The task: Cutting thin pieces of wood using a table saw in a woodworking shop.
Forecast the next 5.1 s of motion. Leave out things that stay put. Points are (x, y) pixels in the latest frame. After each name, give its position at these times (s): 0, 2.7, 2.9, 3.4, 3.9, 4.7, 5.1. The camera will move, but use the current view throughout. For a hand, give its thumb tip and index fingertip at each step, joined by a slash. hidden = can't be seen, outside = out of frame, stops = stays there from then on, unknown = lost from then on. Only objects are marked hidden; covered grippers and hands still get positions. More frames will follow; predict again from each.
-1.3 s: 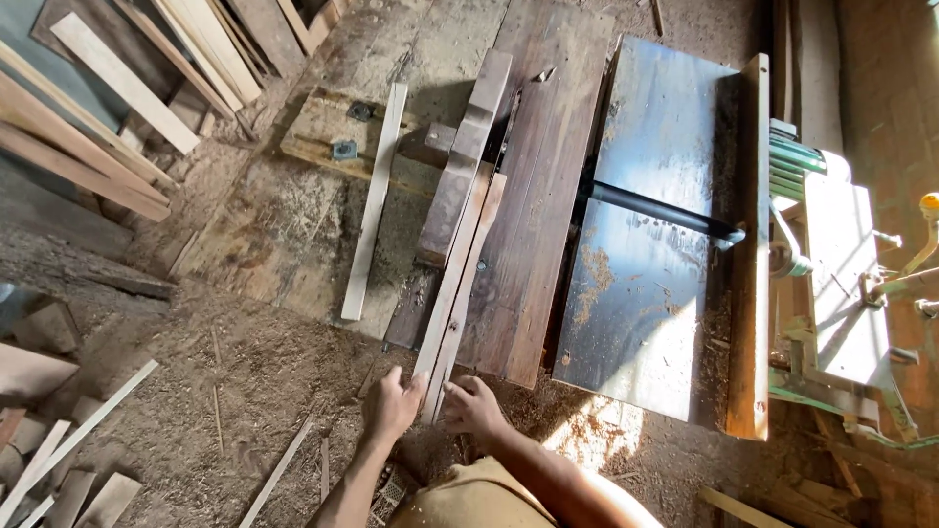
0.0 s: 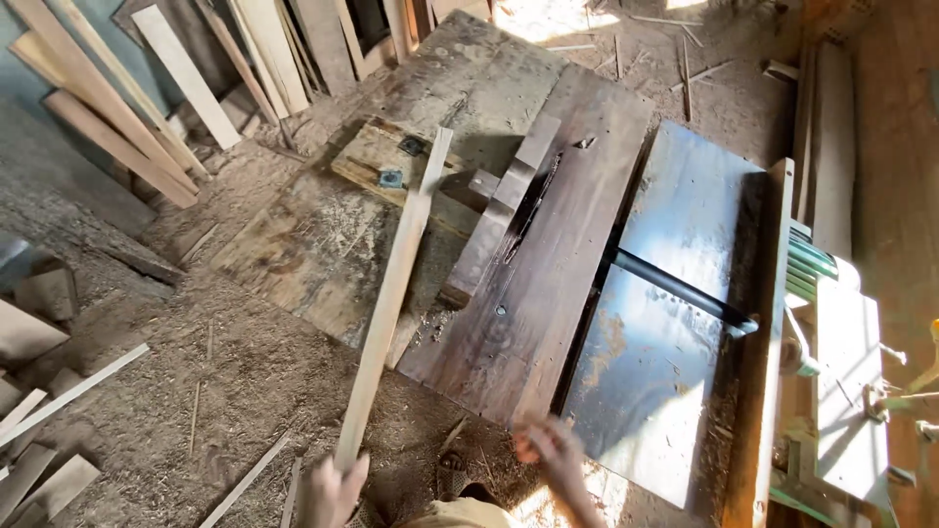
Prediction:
left hand: (364, 451)/(350, 474) outside outside outside outside outside outside
right hand: (531, 427)/(525, 419) outside outside unknown

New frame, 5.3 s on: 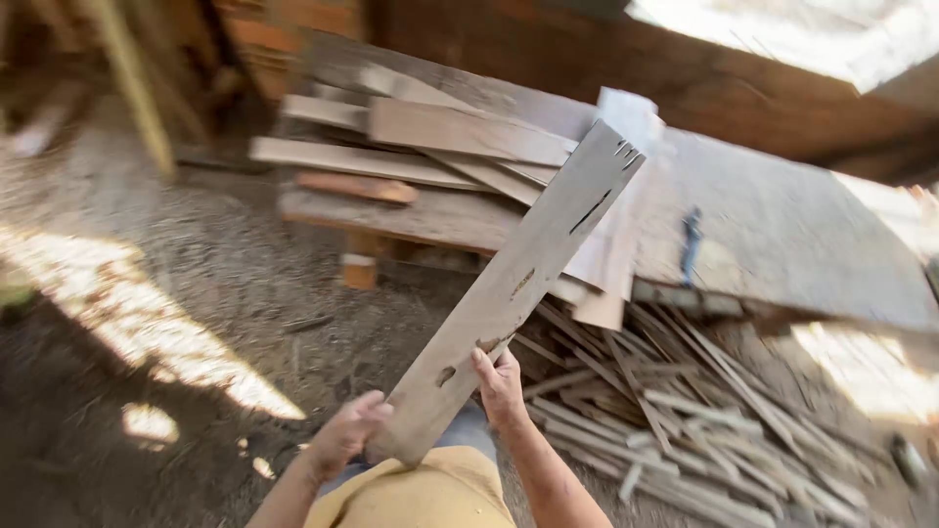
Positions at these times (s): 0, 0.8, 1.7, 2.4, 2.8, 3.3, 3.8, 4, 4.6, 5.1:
pale wooden board with dark cracks: (511, 290) outside outside outside outside outside outside outside outside outside
left hand: (382, 401)/(391, 399) outside outside outside outside outside outside outside outside outside
right hand: (477, 354)/(474, 342) outside outside outside outside outside outside outside outside outside

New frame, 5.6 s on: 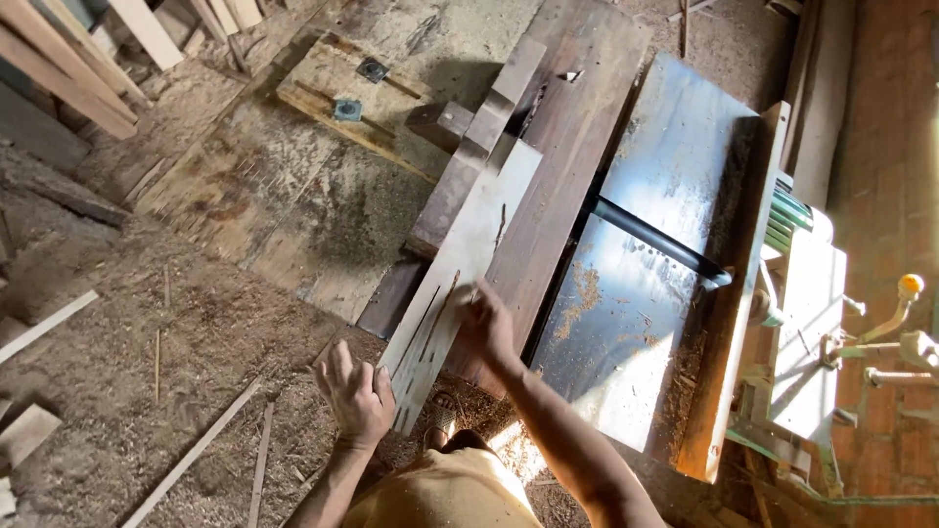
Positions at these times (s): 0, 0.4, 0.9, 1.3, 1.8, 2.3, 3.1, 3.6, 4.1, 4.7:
pale wooden board with dark cracks: (459, 279) (484, 245) (498, 221) (508, 196) (524, 168) (472, 285) (443, 319) (427, 318) (440, 305) (454, 267)
thin pale wooden strip: hidden hidden hidden hidden hidden hidden (327, 253) (337, 207) stops
left hand: (382, 363)/(375, 372) (406, 326)/(401, 338) (417, 332)/(409, 332) (430, 302)/(426, 300) (447, 271)/(446, 274) (397, 378)/(374, 367) (271, 435)/(276, 453) (352, 395)/(322, 365) (401, 459)/(375, 419) (415, 389)/(390, 384)
right hand: (460, 307)/(474, 292) (407, 396)/(421, 347) (428, 356)/(436, 308) (445, 319)/(445, 281) (460, 288)/(458, 249) (423, 415)/(430, 380) (411, 416)/(402, 411) (396, 399)/(390, 407) (429, 343)/(461, 307) (446, 304)/(473, 274)

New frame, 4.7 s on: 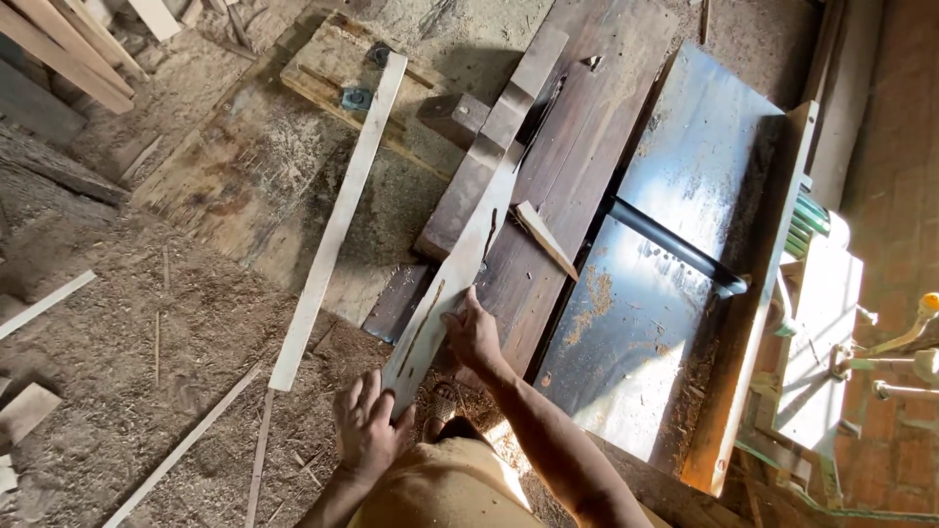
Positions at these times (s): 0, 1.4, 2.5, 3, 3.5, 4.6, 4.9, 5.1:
pale wooden board with dark cracks: (455, 279) (426, 327) (569, 205) (409, 414) (420, 388) (453, 280) (458, 268) (468, 258)
left hand: (412, 406)/(387, 400) (384, 473)/(356, 444) (414, 316)/(399, 312) (396, 527)/(384, 506) outside/(316, 524) (381, 412)/(360, 410) (396, 399)/(376, 396) (400, 383)/(386, 387)
right hand: (445, 318)/(474, 285) (410, 397)/(412, 402) (538, 369)/(537, 353) (424, 410)/(402, 386) (538, 272)/(552, 247) (444, 312)/(480, 268) (441, 322)/(463, 285) (416, 372)/(438, 326)

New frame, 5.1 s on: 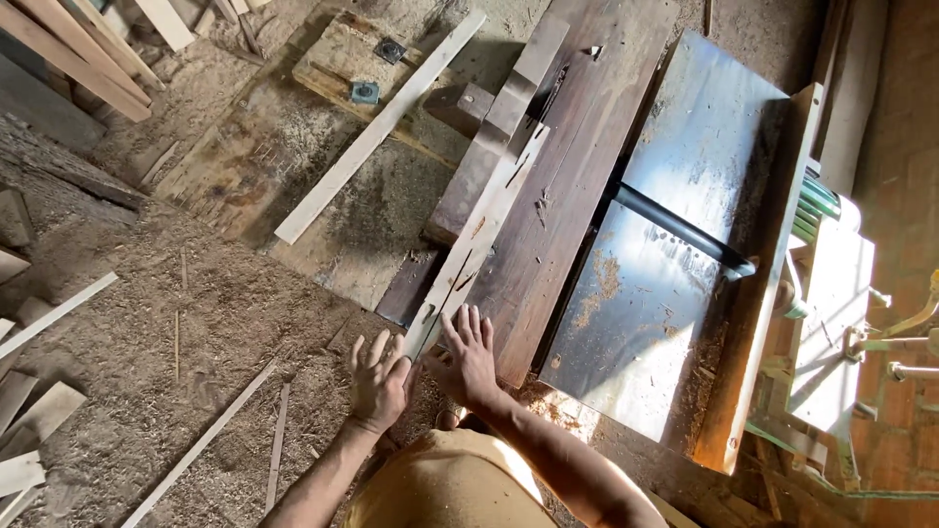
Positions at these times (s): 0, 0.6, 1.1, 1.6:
pale wooden board with dark cracks: (477, 239) (505, 178) (510, 177) (517, 171)
left hand: (416, 361)/(403, 366) (429, 297)/(427, 305) (424, 299)/(424, 302) (441, 294)/(441, 296)
right hand: (431, 352)/(450, 306) (448, 294)/(452, 257) (454, 280)/(465, 242) (459, 273)/(467, 240)

